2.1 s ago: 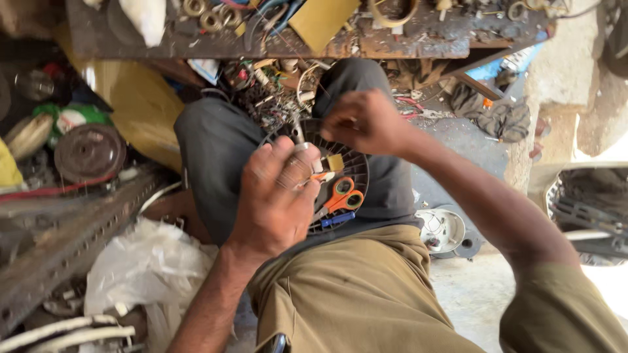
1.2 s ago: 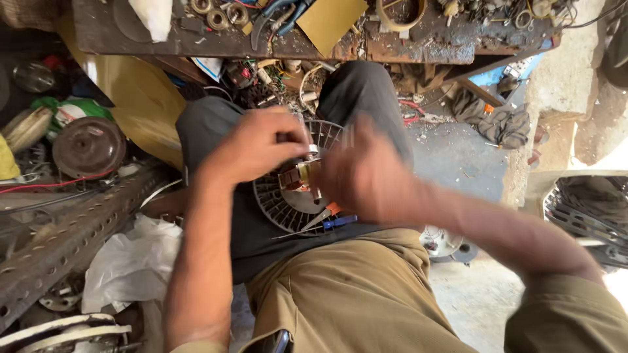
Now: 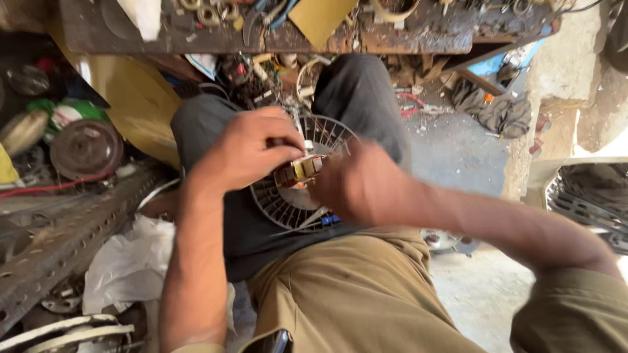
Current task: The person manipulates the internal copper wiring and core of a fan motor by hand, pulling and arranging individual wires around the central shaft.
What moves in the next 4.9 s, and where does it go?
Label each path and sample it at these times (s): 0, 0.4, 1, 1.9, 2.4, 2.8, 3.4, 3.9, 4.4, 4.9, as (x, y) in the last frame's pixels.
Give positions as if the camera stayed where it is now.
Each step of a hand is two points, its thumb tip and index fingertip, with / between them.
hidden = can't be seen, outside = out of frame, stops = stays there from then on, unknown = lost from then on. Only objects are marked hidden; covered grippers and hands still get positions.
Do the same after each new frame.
fan motor core with shaft: (306, 170) (318, 181) (319, 171) (317, 164) (316, 165) (320, 173) (324, 164) (314, 165) stops
thin copper wire: (345, 145) hidden hidden (366, 119) (381, 112) (362, 102) (339, 89) (351, 135) (362, 177) (354, 152)
left hand: (305, 142)/(304, 134) (323, 161)/(316, 151) (322, 144)/(317, 139) (320, 191)/(318, 184) (326, 193)/(328, 184) (312, 189)/(310, 181) (327, 181)/(326, 162) (322, 187)/(320, 175) (296, 163)/(300, 155) (310, 142)/(310, 134)
right hand: (329, 193)/(335, 187) (325, 117)/(327, 116) (317, 101)/(323, 94) (383, 148)/(374, 143) (401, 183)/(409, 187) (318, 107)/(319, 108) (334, 122)/(333, 119) (362, 160)/(365, 154) (356, 209)/(359, 207) (326, 191)/(341, 185)

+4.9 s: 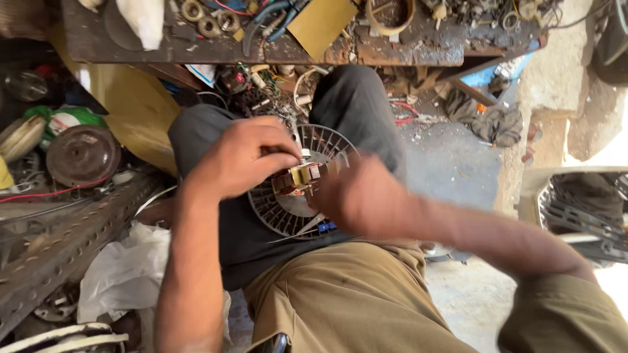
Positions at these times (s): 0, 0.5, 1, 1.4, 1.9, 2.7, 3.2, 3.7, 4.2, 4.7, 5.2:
thin copper wire: (345, 160) (363, 80) (362, 120) (362, 150) (362, 186) (326, 101) (326, 113) (326, 124) (316, 105) (335, 146) (354, 186)
left hand: (301, 152)/(300, 144) (309, 146)/(300, 138) (313, 167)/(307, 165) (311, 206)/(318, 191) (296, 179)/(298, 170) (313, 180)/(312, 176) (305, 200)/(311, 180) (298, 200)/(302, 190) (309, 205)/(310, 195) (309, 193)/(303, 168) (291, 158)/(291, 150)
right hand: (320, 200)/(333, 193) (327, 124)/(332, 125) (303, 121)/(304, 116) (350, 181)/(358, 170) (358, 218)/(354, 212) (309, 141)/(310, 133) (339, 149)/(341, 142) (354, 220)/(341, 208) (315, 157)/(311, 159) (357, 178)/(363, 173) (343, 223)/(344, 217)

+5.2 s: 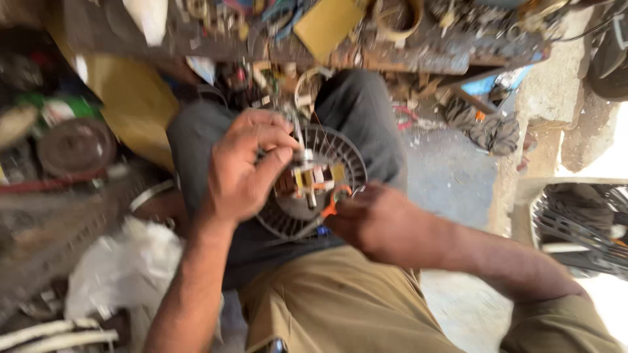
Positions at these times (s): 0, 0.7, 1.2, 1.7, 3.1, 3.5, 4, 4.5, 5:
fan motor core with shaft: (310, 177) (311, 179) (312, 188) (303, 187) (309, 181) (303, 194) (315, 188) (325, 189) (313, 184)
thin copper wire: (357, 189) (395, 146) (358, 194) hidden (384, 159) hidden hidden hidden (335, 117)
left hand: (295, 162)/(296, 153) (311, 205)/(318, 200) (287, 173)/(291, 166) (303, 161)/(303, 154) (312, 205)/(319, 198) (306, 162)/(300, 156) (323, 157)/(311, 152) (317, 184)/(319, 179) (316, 212)/(321, 201)
right hand: (346, 227)/(347, 221) (360, 197)/(360, 192) (348, 228)/(347, 222) (330, 212)/(332, 210) (360, 202)/(359, 195) (326, 205)/(317, 200) (318, 132)/(324, 121) (320, 134)/(320, 129) (333, 164)/(335, 158)

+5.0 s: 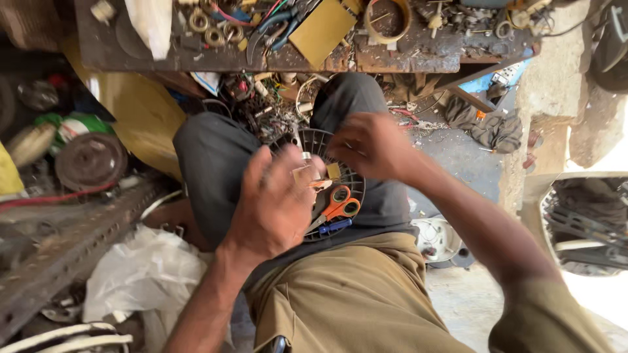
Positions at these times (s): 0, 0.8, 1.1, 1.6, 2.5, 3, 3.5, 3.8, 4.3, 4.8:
fan motor core with shaft: (310, 175) (309, 180) (309, 169) (309, 177) (313, 174) (337, 177) (297, 193) (311, 192) (304, 188) (308, 185)
left hand: (313, 202)/(318, 192) (312, 152)/(303, 149) (318, 194)/(311, 169) (299, 167)/(297, 153) (310, 202)/(311, 185) (329, 194)/(344, 179) (320, 180)/(322, 171) (314, 193)/(312, 186) (309, 167)/(308, 161) (313, 163)/(302, 160)
right hand: (331, 156)/(332, 150) (314, 139)/(318, 130) (351, 188)/(355, 181) (348, 213)/(345, 206) (318, 142)/(319, 137) (314, 147)/(313, 143) (294, 166)/(295, 159) (306, 166)/(307, 157) (331, 199)/(334, 187) (310, 115)/(310, 113)

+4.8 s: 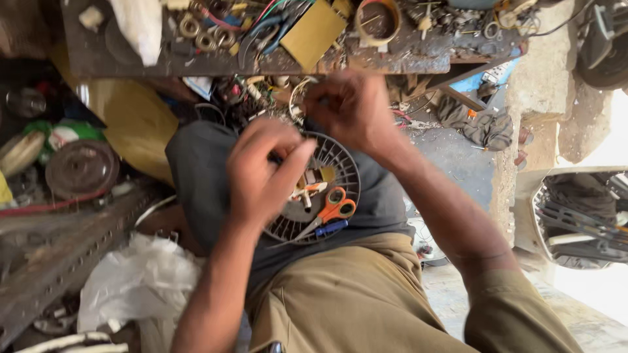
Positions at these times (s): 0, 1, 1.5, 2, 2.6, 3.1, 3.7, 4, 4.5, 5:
thin copper wire: hidden (365, 104) hidden hidden hidden (354, 84) (364, 75) hidden hidden hidden
left hand: (314, 157)/(303, 154) (321, 200)/(321, 186) (316, 169)/(312, 148) (297, 143)/(289, 138) (295, 153)/(290, 143) (307, 148)/(304, 141) (320, 147)/(309, 142) (320, 198)/(324, 187) (285, 180)/(286, 171) (292, 156)/(291, 149)
right hand: (312, 108)/(312, 107) (357, 173)/(355, 166) (357, 227)/(343, 212) (330, 203)/(327, 197) (319, 204)/(330, 199) (322, 152)/(320, 144) (341, 129)/(341, 123) (359, 163)/(362, 153) (352, 220)/(340, 214) (330, 222)/(328, 212)

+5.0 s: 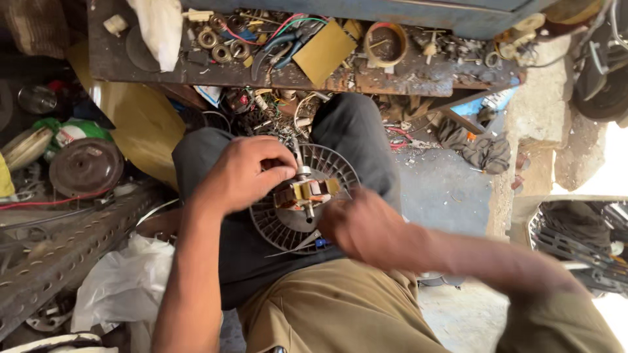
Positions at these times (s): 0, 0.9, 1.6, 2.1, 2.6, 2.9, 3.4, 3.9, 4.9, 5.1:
thin copper wire: hidden hidden (362, 194) hidden hidden hidden hidden (320, 109) (332, 122) (319, 135)
left hand: (296, 169)/(295, 163) (300, 167)/(300, 163) (312, 190)/(312, 184) (299, 160)/(300, 154) (317, 170)/(309, 163) (323, 222)/(325, 204) (312, 187)/(307, 179) (299, 177)/(295, 174) (309, 160)/(310, 154) (295, 172)/(296, 165)
right hand: (331, 235)/(329, 225) (334, 228)/(334, 221) (353, 243)/(345, 232) (326, 220)/(322, 216) (320, 156)/(324, 149) (357, 185)/(354, 177) (356, 235)/(339, 222) (309, 154)/(308, 146) (319, 195)/(319, 186) (338, 228)/(325, 216)

